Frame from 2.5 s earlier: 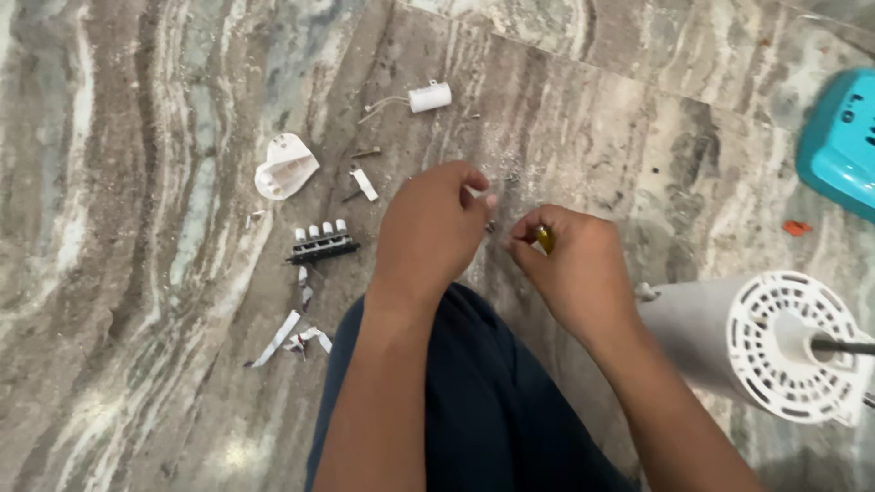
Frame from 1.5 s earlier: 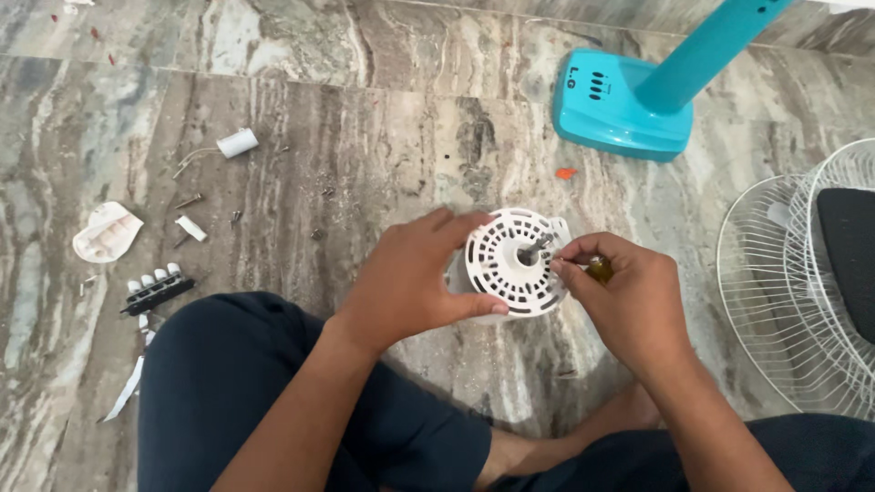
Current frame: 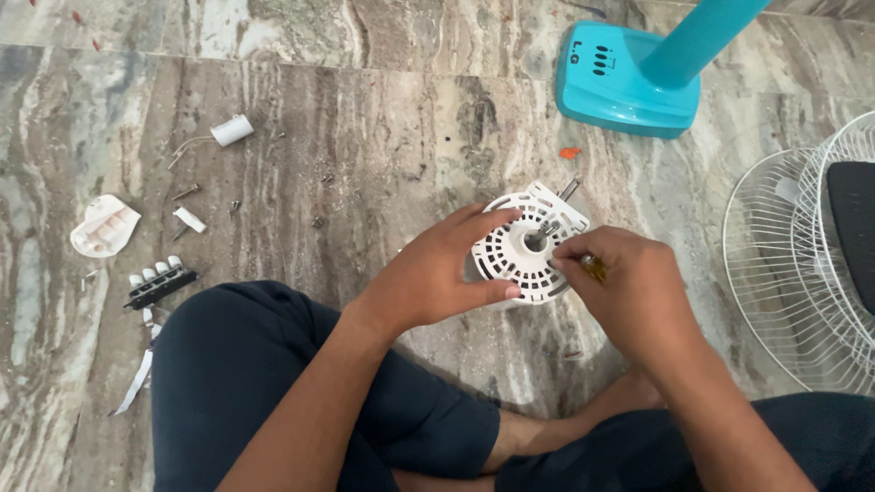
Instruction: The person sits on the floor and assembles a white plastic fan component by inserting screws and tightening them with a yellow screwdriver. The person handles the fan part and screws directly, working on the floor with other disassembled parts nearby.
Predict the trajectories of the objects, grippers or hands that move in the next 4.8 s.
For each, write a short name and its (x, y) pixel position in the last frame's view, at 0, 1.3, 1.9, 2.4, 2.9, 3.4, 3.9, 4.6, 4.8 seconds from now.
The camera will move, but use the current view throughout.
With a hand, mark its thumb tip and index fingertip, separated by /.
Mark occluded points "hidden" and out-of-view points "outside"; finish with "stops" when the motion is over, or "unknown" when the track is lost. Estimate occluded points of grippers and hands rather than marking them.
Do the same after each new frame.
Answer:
white plastic fan motor housing: (528, 247) (532, 250) (533, 247) (546, 245) stops
yellow screwdriver: (595, 268) (584, 284) (623, 268) (649, 234) (624, 238) (614, 241) (614, 238) (604, 238) (601, 240)
left hand: (515, 299)/(513, 213) (516, 302)/(516, 217) (519, 296)/(516, 213) (552, 248)/(551, 226) (552, 233)/(553, 223) (548, 231)/(550, 225) stops
right hand: (561, 267)/(563, 250) (561, 277)/(562, 265) (657, 204)/(628, 228) (631, 233)/(688, 202) (601, 240)/(647, 215) (585, 248)/(619, 210) (585, 240)/(626, 209) (590, 253)/(610, 197) (593, 255)/(598, 196)

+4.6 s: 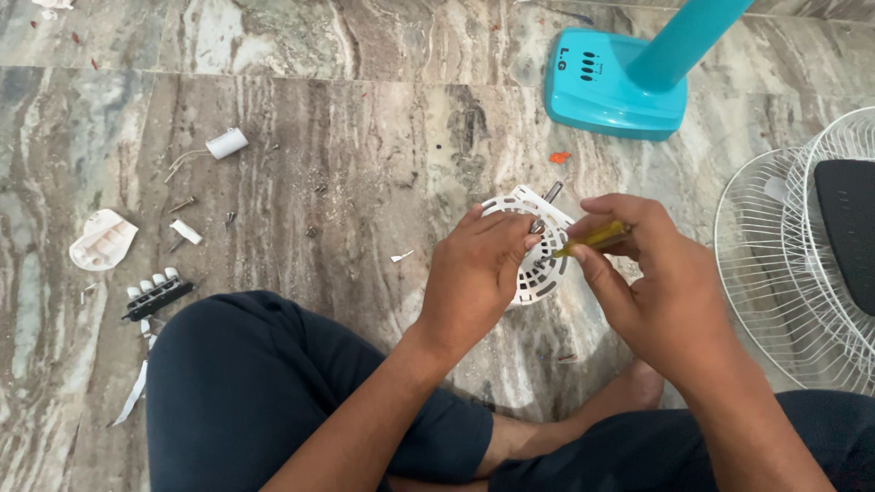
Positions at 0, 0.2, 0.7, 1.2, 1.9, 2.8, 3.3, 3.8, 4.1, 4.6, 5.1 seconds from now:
right hand: (578, 255)/(596, 200) (580, 257)/(583, 200) (605, 250)/(606, 187) (603, 233)/(610, 188) (591, 240)/(604, 205) (589, 241)/(603, 198) (585, 247)/(601, 201) (586, 240)/(602, 196) (600, 248)/(589, 196) (579, 254)/(590, 212) (595, 253)/(595, 194)

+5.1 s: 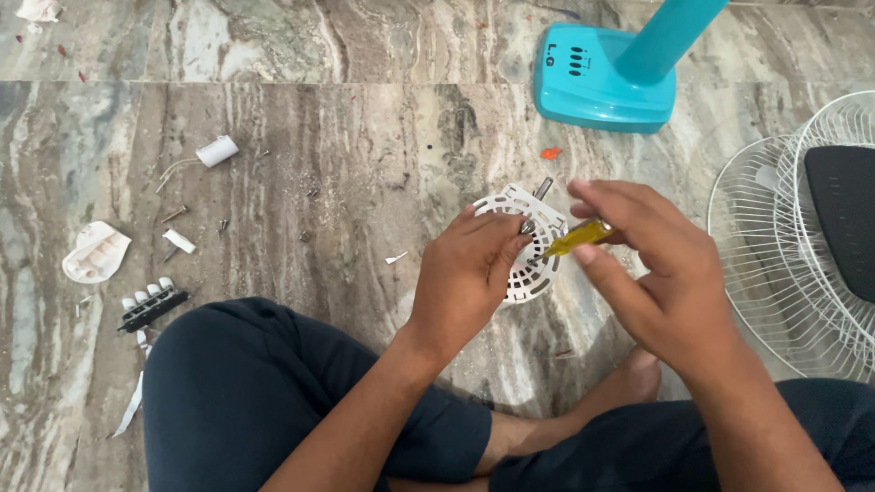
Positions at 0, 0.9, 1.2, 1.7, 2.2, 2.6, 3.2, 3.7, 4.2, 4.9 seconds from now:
right hand: (583, 250)/(581, 191) (582, 249)/(572, 187) (567, 244)/(571, 199) (576, 241)/(571, 187) (569, 239)/(583, 181) (576, 240)/(574, 194) (582, 247)/(578, 179) (567, 233)/(576, 186) (572, 245)/(567, 191) (577, 237)/(579, 172)

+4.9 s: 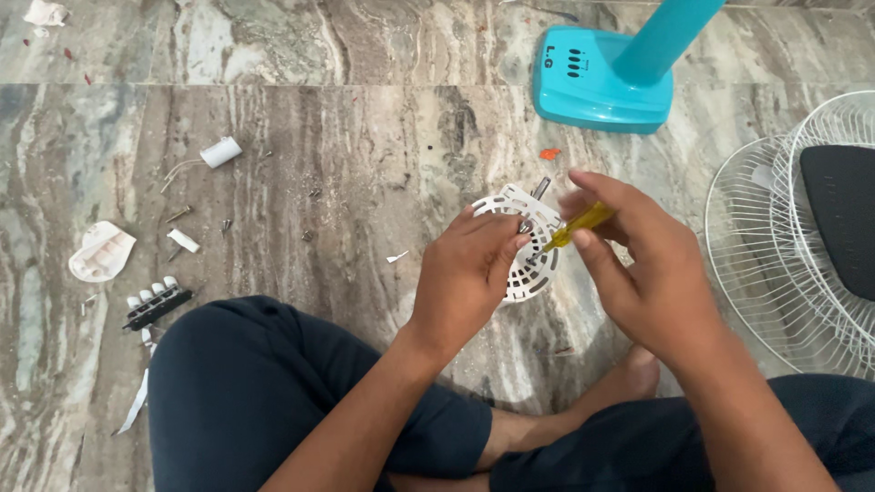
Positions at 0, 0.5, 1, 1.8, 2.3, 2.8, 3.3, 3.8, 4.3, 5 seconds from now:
yellow screwdriver: (573, 228) (573, 225) (564, 237) (576, 237) (576, 237) (572, 240) stops
right hand: (576, 235)/(578, 172) (559, 231)/(582, 179) (575, 244)/(568, 199) (550, 244)/(598, 215) (571, 244)/(577, 191) (546, 248)/(572, 206) (560, 248)/(584, 216) (559, 261)/(566, 210) (548, 260)/(574, 233) (572, 253)/(586, 223)

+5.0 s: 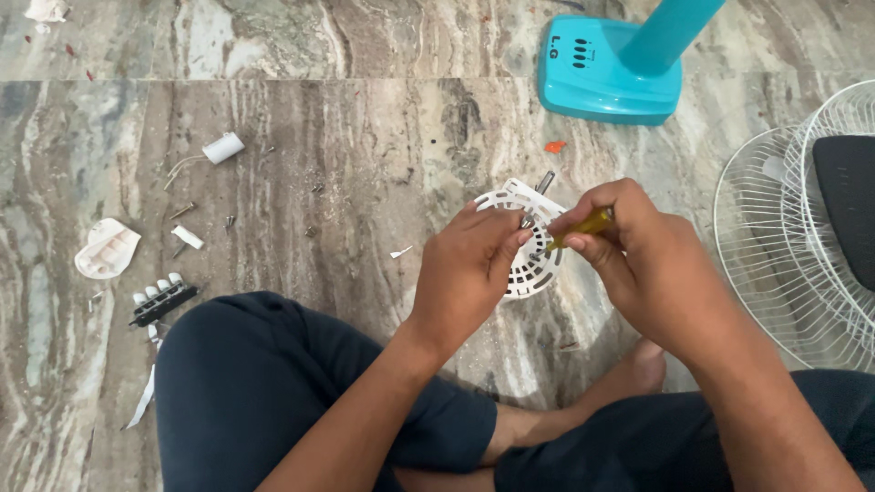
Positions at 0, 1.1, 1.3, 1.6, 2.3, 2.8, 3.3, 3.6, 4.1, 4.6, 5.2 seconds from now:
right hand: (573, 242)/(587, 211) (562, 244)/(581, 209) (557, 240)/(592, 207) (571, 235)/(569, 211) (566, 229)/(582, 176) (557, 245)/(590, 217) (558, 233)/(570, 192) (570, 241)/(577, 219) (558, 244)/(587, 217) (559, 250)/(574, 223) (558, 250)/(577, 213)

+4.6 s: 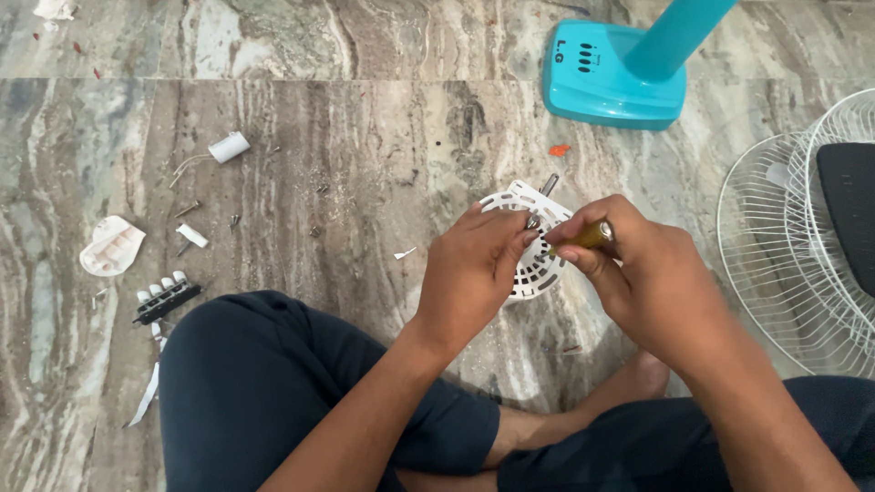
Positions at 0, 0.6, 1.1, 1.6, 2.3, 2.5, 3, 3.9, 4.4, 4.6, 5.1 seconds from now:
yellow screwdriver: (580, 241) (577, 239) (583, 234) (571, 235) (581, 237) (581, 233) (579, 238) (583, 233) (586, 227) (634, 193) (398, 233)
left hand: (530, 233)/(528, 228) (525, 234)/(525, 224) (529, 236)/(529, 226) (523, 233)/(523, 223) (530, 235)/(530, 222) (528, 234)/(526, 223) (534, 233)/(530, 224) (531, 238)/(533, 221) (533, 248)/(531, 224) (527, 262)/(535, 225) (315, 199)/(309, 192)
right hand: (562, 254)/(577, 227) (561, 254)/(581, 217) (559, 249)/(592, 223) (575, 236)/(567, 215) (562, 246)/(582, 225) (575, 238)/(582, 176) (582, 242)/(578, 223) (557, 248)/(581, 223) (569, 223)/(590, 213) (602, 190)/(598, 171) (349, 204)/(352, 200)

